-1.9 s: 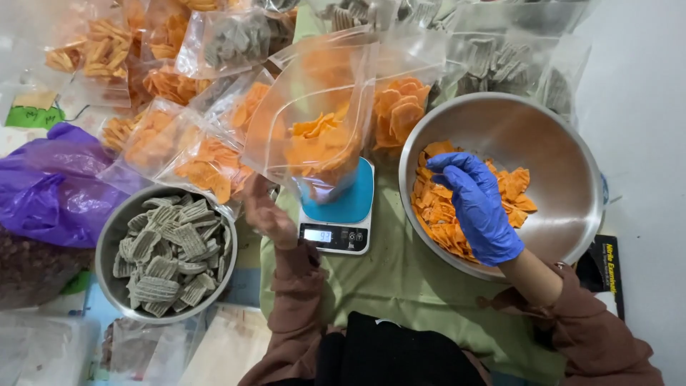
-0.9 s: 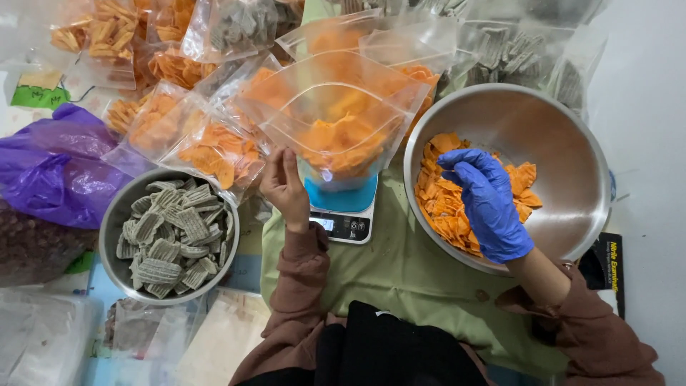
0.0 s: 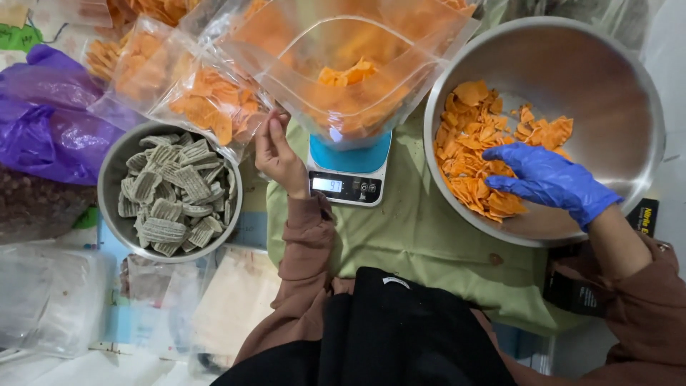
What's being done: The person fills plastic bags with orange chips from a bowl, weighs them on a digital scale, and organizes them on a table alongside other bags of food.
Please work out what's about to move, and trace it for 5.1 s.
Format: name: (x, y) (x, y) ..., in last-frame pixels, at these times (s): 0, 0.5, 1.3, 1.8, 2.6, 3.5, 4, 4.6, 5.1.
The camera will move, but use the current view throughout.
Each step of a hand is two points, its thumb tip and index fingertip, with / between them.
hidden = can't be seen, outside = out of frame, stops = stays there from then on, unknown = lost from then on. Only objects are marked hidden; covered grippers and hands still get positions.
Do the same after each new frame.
clear zip bag of orange chips: (345, 75) (345, 75) (345, 75) (345, 75) (345, 75) (345, 75) (345, 75) (347, 69) (350, 130)
handful of orange chips: hidden hidden (461, 156) (518, 83) (357, 12) (411, 35) (545, 61) hidden hidden
left hand: (272, 123)/(271, 112) (278, 121)/(293, 128) (280, 117)/(296, 126) (277, 119)/(291, 125) (278, 120)/(291, 128) (278, 124)/(292, 132) (275, 126)/(268, 116) (300, 112)/(277, 76) (351, 178)/(376, 173)
right hand: (488, 184)/(482, 155) (487, 194)/(496, 143) (455, 180)/(451, 153) (524, 71)/(521, 61) outside outside/(356, 36) (499, 38)/(493, 34) (488, 125)/(475, 112) (437, 205)/(428, 171)

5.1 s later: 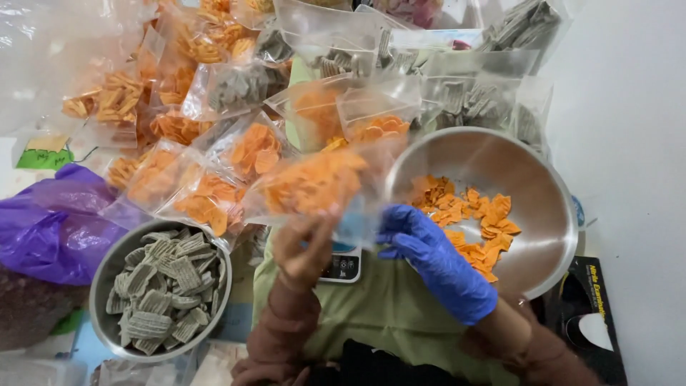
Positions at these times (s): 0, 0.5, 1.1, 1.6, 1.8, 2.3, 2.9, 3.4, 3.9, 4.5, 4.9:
clear zip bag of orange chips: (319, 191) (329, 215) (333, 219) (328, 219) (327, 217) (319, 219) (318, 226) (322, 223) (325, 228) (333, 223) (334, 226)
left hand: (320, 218)/(336, 214) (337, 274)/(337, 264) (339, 281)/(340, 294) (334, 281)/(333, 296) (335, 281)/(334, 295) (339, 272)/(341, 270) (340, 278)/(343, 279) (343, 274)/(343, 272) (347, 275)/(345, 277) (352, 273)/(349, 272) (349, 284)/(346, 290)
right hand: (383, 238)/(375, 217) (351, 263)/(345, 265) (347, 273)/(345, 274) (334, 275)/(337, 268) (336, 273)/(337, 271) (334, 276)/(331, 270) (342, 271)/(343, 266) (348, 268)/(349, 265) (353, 261)/(359, 257) (355, 267)/(359, 263) (359, 265)/(364, 265)

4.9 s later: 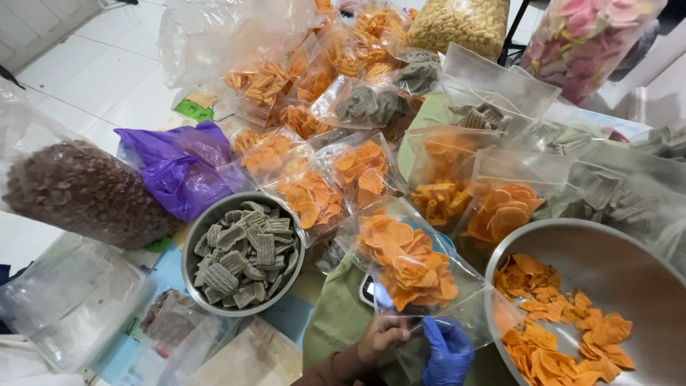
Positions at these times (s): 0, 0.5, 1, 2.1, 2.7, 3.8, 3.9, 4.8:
clear zip bag of orange chips: (413, 268) (401, 267) (417, 271) (412, 266) (413, 267) (397, 266) (396, 273) (408, 268)
left hand: (408, 334)/(403, 339) (408, 329)/(396, 338) (410, 337)/(392, 345) (414, 322)/(412, 320) (417, 324)/(415, 323) (375, 324)/(376, 317) (365, 324)/(366, 318) (392, 334)/(385, 310)
right hand: (426, 320)/(432, 322) (416, 321)/(421, 320) (420, 325)/(428, 328) (421, 318)/(424, 316) (423, 319)/(427, 316) (451, 320)/(450, 324) (440, 329)/(442, 336) (404, 332)/(408, 343)

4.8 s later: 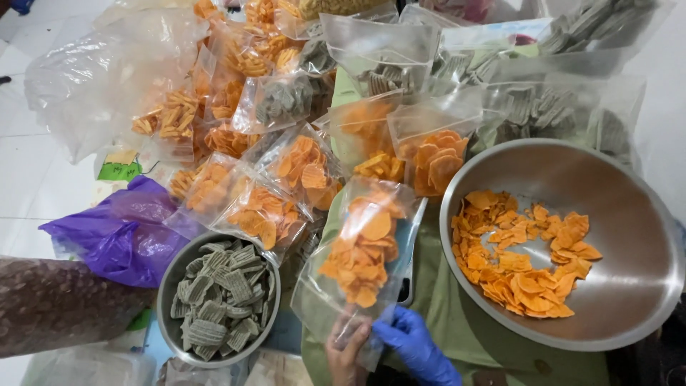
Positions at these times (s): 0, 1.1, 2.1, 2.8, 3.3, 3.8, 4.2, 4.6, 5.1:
clear zip bag of orange chips: (358, 257) (361, 259) (362, 261) (365, 262) (370, 264) stops
left hand: (365, 327)/(353, 305) (385, 325)/(382, 326) (375, 321)/(373, 331) (368, 318)/(364, 321) (375, 322)/(376, 326) (363, 321)/(364, 323) (364, 319)/(363, 318) (366, 318)/(367, 318) (362, 320)/(357, 321)
right hand: (374, 323)/(380, 331) (384, 322)/(393, 329) (376, 324)/(383, 329) (385, 326)/(394, 333) (373, 322)/(372, 324) (377, 325)/(383, 333) (377, 326)/(383, 337) (372, 321)/(365, 302) (372, 324)/(363, 313)

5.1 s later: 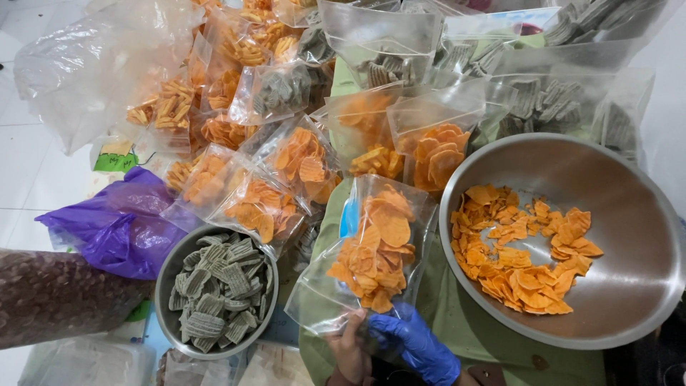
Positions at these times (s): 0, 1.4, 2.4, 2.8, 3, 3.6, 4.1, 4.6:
left hand: (360, 311)/(356, 312) (349, 305)/(346, 306) (335, 297)/(335, 309) (336, 297)/(333, 309) (336, 289)/(337, 299) (326, 288)/(328, 291) (316, 282)/(316, 282) (314, 283)/(314, 284)
right hand: (370, 316)/(362, 304) (371, 316)/(367, 307) (372, 317)/(369, 311) (371, 320)/(377, 326) (373, 311)/(379, 315) (373, 316)/(376, 315) (373, 317)/(376, 315) (374, 319)/(371, 303)

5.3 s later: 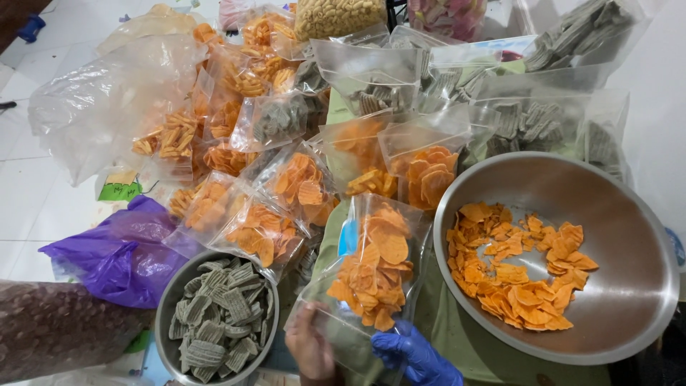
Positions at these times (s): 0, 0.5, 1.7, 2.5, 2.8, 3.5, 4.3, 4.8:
left hand: (309, 305)/(310, 303) (308, 305)/(311, 308) (315, 309)/(318, 316) (349, 320)/(348, 327) (371, 327)/(369, 335) (347, 316)/(346, 318) (307, 301)/(309, 301) (303, 302)/(307, 301)
right hand: (373, 339)/(369, 319) (372, 340)/(369, 324) (374, 340)/(377, 333) (376, 337)/(379, 331) (376, 331)/(378, 332) (375, 336)/(377, 333) (374, 343)/(378, 339) (374, 341)/(378, 339)

